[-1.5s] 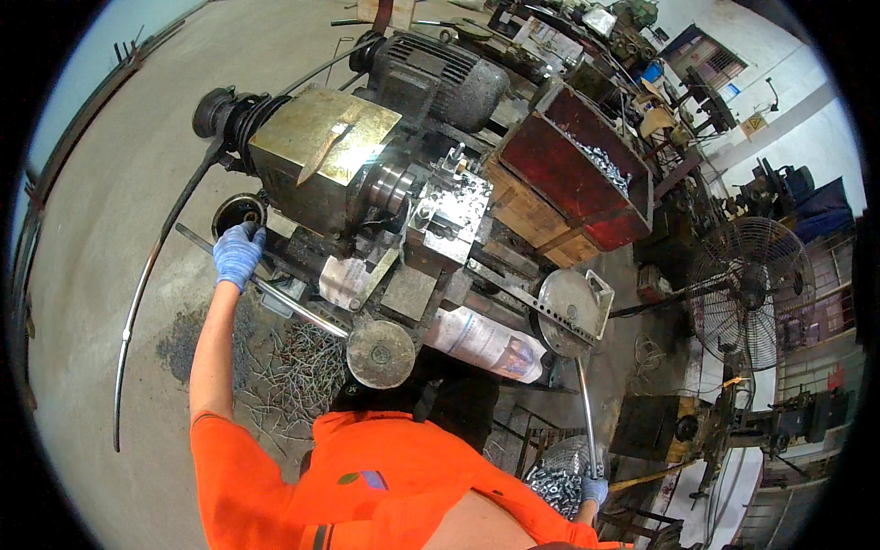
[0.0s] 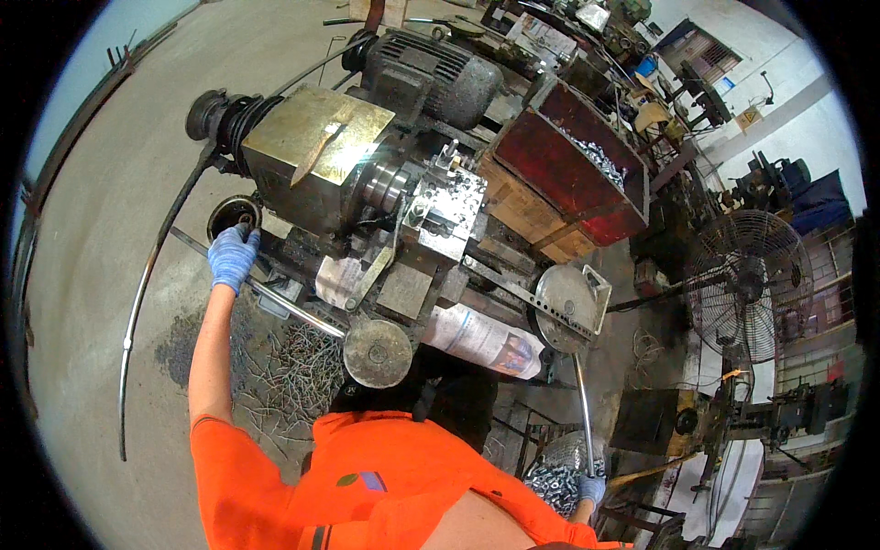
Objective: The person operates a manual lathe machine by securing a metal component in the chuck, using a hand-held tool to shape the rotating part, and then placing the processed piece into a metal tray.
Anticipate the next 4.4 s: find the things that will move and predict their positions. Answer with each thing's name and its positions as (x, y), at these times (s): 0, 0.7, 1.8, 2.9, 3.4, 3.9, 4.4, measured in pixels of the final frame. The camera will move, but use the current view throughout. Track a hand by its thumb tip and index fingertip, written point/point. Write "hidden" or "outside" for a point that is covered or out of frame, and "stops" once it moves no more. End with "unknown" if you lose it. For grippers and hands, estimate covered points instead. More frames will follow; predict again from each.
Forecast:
steel feed lever with perforated bar and disc: (583, 406) (582, 407) (581, 407) (579, 409) (573, 417) (572, 414) (609, 374)
lathe tool carriage: (443, 214) (444, 215) (441, 214) (441, 215) (434, 209) (430, 208) (406, 214)
right hand: (587, 475)/(593, 480) (579, 477)/(588, 484) (578, 478)/(587, 486) (573, 482)/(584, 487) (571, 480)/(577, 492) (568, 467)/(581, 469) (618, 385)/(630, 381)

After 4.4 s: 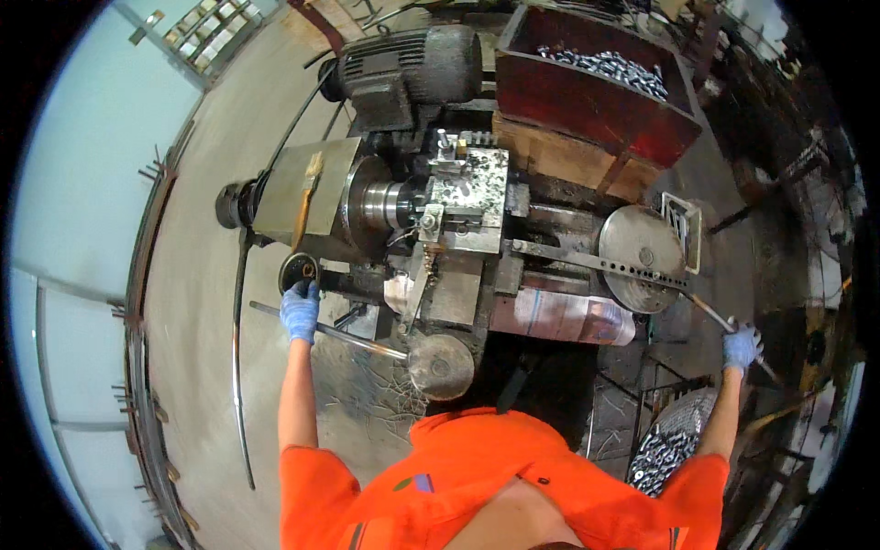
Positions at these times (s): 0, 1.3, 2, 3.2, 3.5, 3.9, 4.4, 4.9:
steel feed lever with perforated bar and disc: (718, 320) (728, 275) stops
chrome cross-slide lever with round hub: (340, 334) (321, 343) (302, 344) stops
small metal workpiece: hidden hidden (532, 353) (577, 353) (604, 367) (601, 371) (584, 361) (507, 283)
left hand: (314, 284)/(309, 287) (320, 279)/(318, 282) (335, 323)/(331, 322) (355, 299)/(356, 286) (434, 228)/(436, 216) (430, 235)/(430, 230) (327, 369)/(328, 361) (256, 346)/(252, 338)
right hand: (730, 331)/(743, 323) (447, 344)/(445, 313) (522, 353)/(524, 344) (564, 355)/(568, 348) (587, 366)/(591, 358) (585, 369)/(589, 362) (568, 363)/(571, 355) (492, 286)/(492, 270)

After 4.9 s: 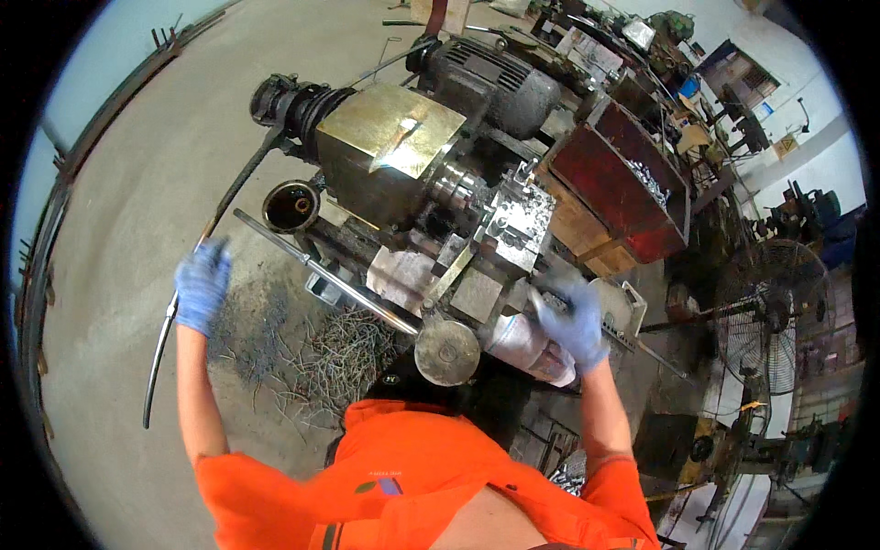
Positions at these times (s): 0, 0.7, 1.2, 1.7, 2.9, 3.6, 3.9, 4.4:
wooden-handled brush: (395, 142) (395, 142) (395, 142) (395, 142) (471, 208) (400, 140) (395, 138) (388, 136)
long curved chuck lever: (199, 254) (238, 264) (245, 226) (227, 267) stops
small metal workpiece: (549, 298) (479, 202) stops
small metal workpiece: (481, 198) (530, 199) (563, 201) (595, 267) (559, 380) (566, 393) (570, 400) (596, 473)
left hand: (226, 257)/(224, 246) (249, 287)/(231, 292) (251, 264)/(233, 253) (383, 168)/(371, 137) (462, 225)/(463, 208) (385, 163)/(386, 143) (348, 148)/(335, 119) (357, 254)/(352, 254)
right hand: (533, 296)/(536, 284) (462, 212)/(478, 211) (551, 197)/(560, 208) (584, 266)/(593, 254) (545, 374)/(549, 368) (553, 384)/(558, 380) (563, 399)/(565, 396) (590, 466)/(593, 471)

